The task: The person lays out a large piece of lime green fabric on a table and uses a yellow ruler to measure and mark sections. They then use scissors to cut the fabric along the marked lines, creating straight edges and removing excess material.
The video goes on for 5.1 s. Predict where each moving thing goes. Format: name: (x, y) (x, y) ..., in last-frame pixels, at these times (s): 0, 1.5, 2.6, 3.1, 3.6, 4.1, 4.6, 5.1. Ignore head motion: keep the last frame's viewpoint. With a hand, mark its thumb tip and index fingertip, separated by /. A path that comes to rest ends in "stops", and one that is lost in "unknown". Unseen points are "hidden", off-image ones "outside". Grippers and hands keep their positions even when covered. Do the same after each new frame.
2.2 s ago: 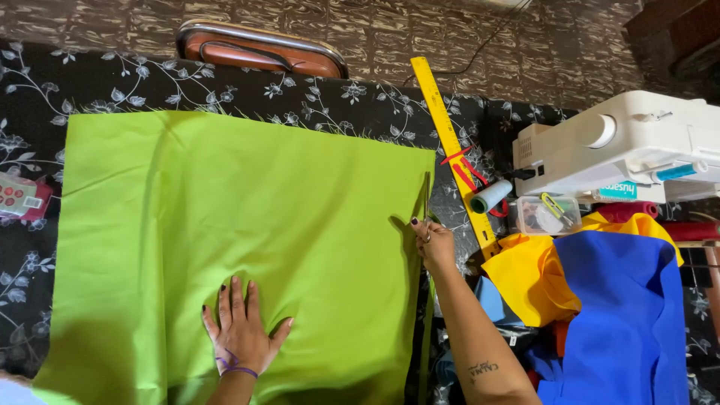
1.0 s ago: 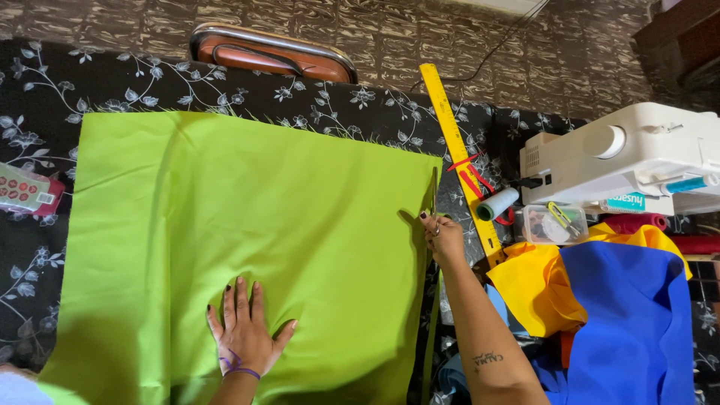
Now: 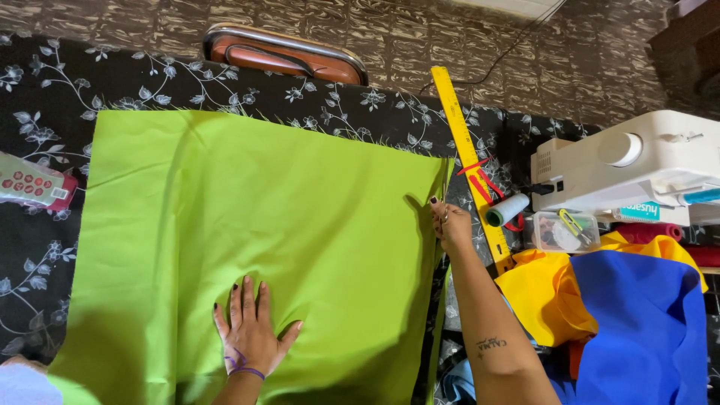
large lime green fabric: (259, 259) (256, 298) (266, 328) (263, 362) (279, 351) (280, 347) outside outside
metal scissors: (442, 195) (427, 344) outside outside outside outside outside outside
left hand: (299, 322)/(262, 284) (298, 341)/(274, 301) outside outside outside outside unknown
right hand: (431, 199)/(436, 214) (433, 380)/(432, 374) outside outside outside outside outside outside

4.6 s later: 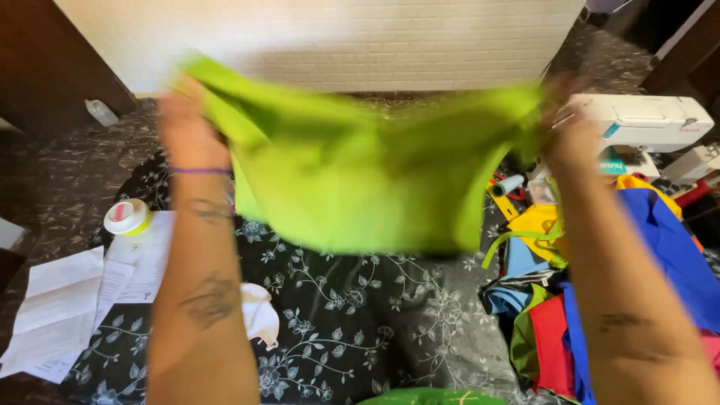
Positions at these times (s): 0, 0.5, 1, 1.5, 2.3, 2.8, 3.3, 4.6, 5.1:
large lime green fabric: (360, 174) (372, 213) (375, 241) (371, 254) (374, 250) (345, 252) (336, 249) (345, 247) (388, 147)
metal scissors: (560, 115) (703, 253) (554, 293) (533, 329) (540, 337) (413, 313) (440, 346) (437, 241) (440, 226)
left hand: (191, 87)/(186, 85) (140, 318)/(128, 263) (236, 309)/(236, 324) (243, 339)/(230, 347) (285, 362)/(266, 342) (416, 380)/(410, 364) (350, 306)/(355, 303) (439, 126)/(442, 135) unknown
right hand: (579, 92)/(566, 97) (649, 265)/(666, 240) (539, 319)/(536, 302) (534, 360)/(539, 341) (528, 363)/(536, 360) (415, 353)/(418, 331) (428, 362)/(430, 354) (403, 270)/(426, 257) (417, 229)/(435, 219)

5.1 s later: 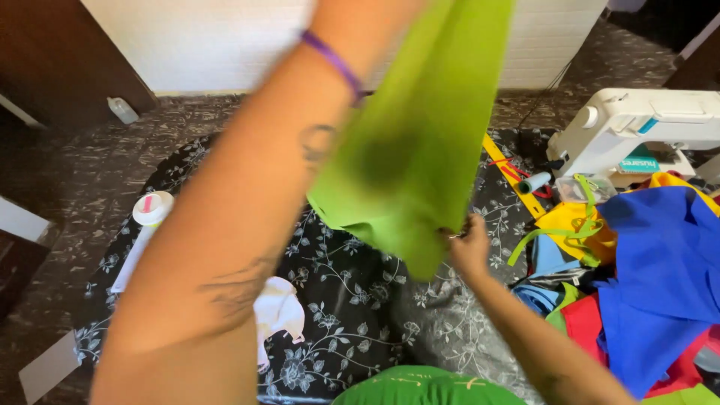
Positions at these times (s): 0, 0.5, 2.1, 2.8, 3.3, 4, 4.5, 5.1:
large lime green fabric: (411, 146) (377, 55) (410, 265) (396, 155) (428, 87) (417, 259) (419, 268) (420, 269)
metal scissors: (464, 228) hidden (569, 346) (580, 67) (594, 176) (612, 327) (594, 364) (570, 302)
right hand: (440, 231)/(458, 221) outside (543, 361)/(558, 371) (580, 56)/(601, 44) outside (571, 335)/(588, 339) (569, 382)/(580, 391) (555, 326)/(574, 328)

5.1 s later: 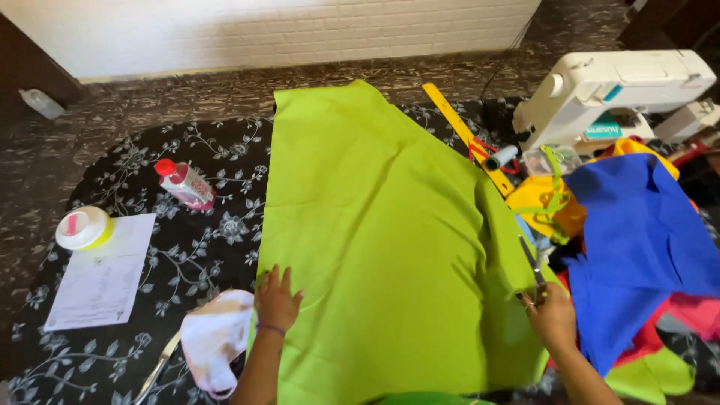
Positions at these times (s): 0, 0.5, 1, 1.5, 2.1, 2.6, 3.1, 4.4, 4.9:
large lime green fabric: (388, 253) (377, 220) (361, 207) (376, 196) (377, 196) (373, 200) (374, 191) (381, 226) (381, 226)
metal scissors: (534, 270) (460, 167) (413, 129) (488, 94) (484, 129) (472, 134) (481, 138) (506, 38) (459, 105)
long yellow ruler: (468, 139) (468, 139) (468, 139) (468, 139) (468, 139) (468, 139) (468, 139) (499, 92) (466, 141)
thin red fabric scrap: (483, 150) (483, 150) (483, 150) hidden hidden hidden hidden (479, 73) (465, 71)
left hand: (303, 291)/(288, 266) (296, 236)/(279, 220) (314, 170)/(301, 158) (300, 168)/(282, 157) (344, 212)/(323, 192) (355, 286)/(324, 260) (351, 288)/(322, 260) (350, 282)/(323, 258) (317, 311)/(285, 291)
right hand: (522, 295)/(539, 295) (465, 186)/(468, 178) (424, 143)/(427, 138) (489, 113)/(492, 112) (495, 148)/(495, 142) (484, 152)/(486, 146) (486, 161)/(492, 152) (485, 73)/(502, 56) unknown

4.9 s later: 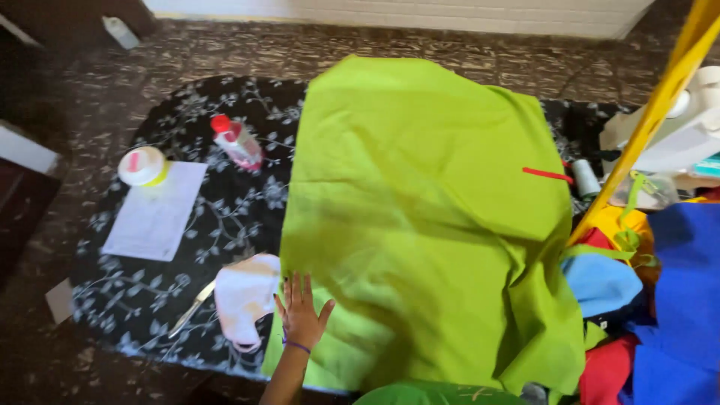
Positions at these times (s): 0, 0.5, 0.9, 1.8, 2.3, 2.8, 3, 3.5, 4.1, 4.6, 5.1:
metal scissors: (545, 117) (463, 192) (400, 249) (375, 303) (480, 295) (494, 295) (493, 297) (478, 304) (478, 339) (488, 359) (483, 354)
long yellow ruler: (545, 167) (492, 216) (448, 256) (476, 315) (502, 318) (499, 318) (502, 320) (502, 321) (487, 353) (494, 373) (499, 369)
white cloth piece with pink trim: (245, 297) (232, 284) (200, 303) (190, 310) stops
thin red fabric scrap: (568, 82) (537, 97) hidden hidden (390, 321) stops
left hand: (333, 299)/(306, 272) (258, 306)/(242, 286) (216, 324)/(204, 302) (310, 331)/(285, 302) (308, 332)/(285, 303) (307, 331)/(284, 302) (307, 332)/(284, 302) (283, 312)/(260, 295) (234, 327)/(227, 321) (256, 363)/(254, 354) (262, 357)/(253, 351)

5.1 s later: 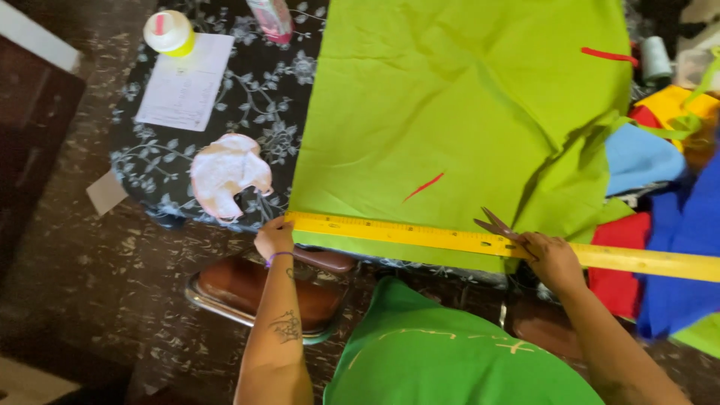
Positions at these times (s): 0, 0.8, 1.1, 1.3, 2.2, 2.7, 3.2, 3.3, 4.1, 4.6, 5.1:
metal scissors: (504, 232) (498, 237) (499, 236) (501, 243) (434, 310) (434, 299) (434, 298) (434, 298) (432, 297) (432, 300) (489, 290)
left hand: (293, 224)/(284, 219) (398, 260)/(393, 226) stops
right hand: (528, 259)/(520, 237) (518, 262)/(513, 243) (518, 262)/(514, 240) (493, 279)/(505, 257) (422, 327)/(423, 323) (422, 311)/(423, 309) (418, 311)/(423, 310) (418, 311)/(422, 310) (416, 311)/(420, 313) (417, 316)/(421, 320) (477, 320)/(503, 294)

